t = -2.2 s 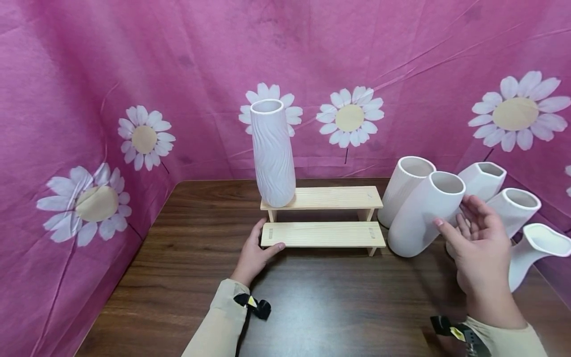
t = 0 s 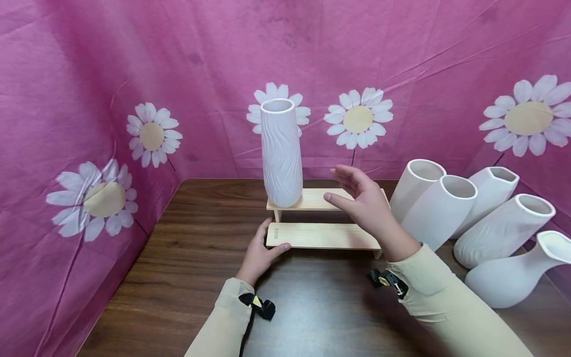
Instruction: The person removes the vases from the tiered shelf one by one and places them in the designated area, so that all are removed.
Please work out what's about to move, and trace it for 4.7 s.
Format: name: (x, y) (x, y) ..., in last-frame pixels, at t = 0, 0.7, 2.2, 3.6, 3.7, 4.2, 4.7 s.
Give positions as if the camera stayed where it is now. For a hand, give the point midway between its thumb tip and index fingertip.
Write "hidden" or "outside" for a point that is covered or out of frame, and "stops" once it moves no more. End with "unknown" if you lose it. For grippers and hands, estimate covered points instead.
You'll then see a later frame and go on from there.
white vase with wavy ridges: (282, 154) (282, 154) (283, 157) (319, 185) (324, 188) (346, 199) (364, 211)
right hand: (337, 181) (307, 171) (290, 165) (325, 199) (329, 202) (351, 215) (366, 225)

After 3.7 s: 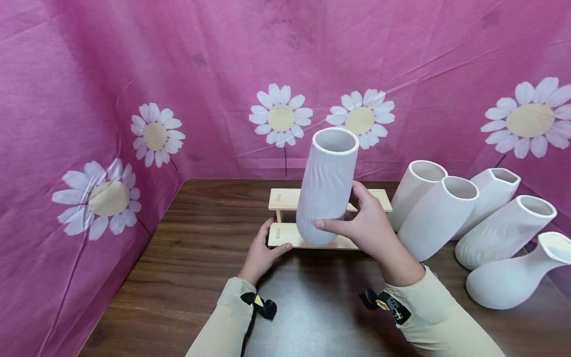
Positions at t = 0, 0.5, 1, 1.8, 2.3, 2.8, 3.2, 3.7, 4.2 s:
white vase with wavy ridges: (327, 188) (349, 199) (366, 212) (394, 227) (412, 241) (432, 253) (446, 257) (454, 257) hidden
right hand: (331, 202) (353, 215) (368, 225) (395, 241) (413, 254) (432, 265) (443, 268) (452, 268) unknown

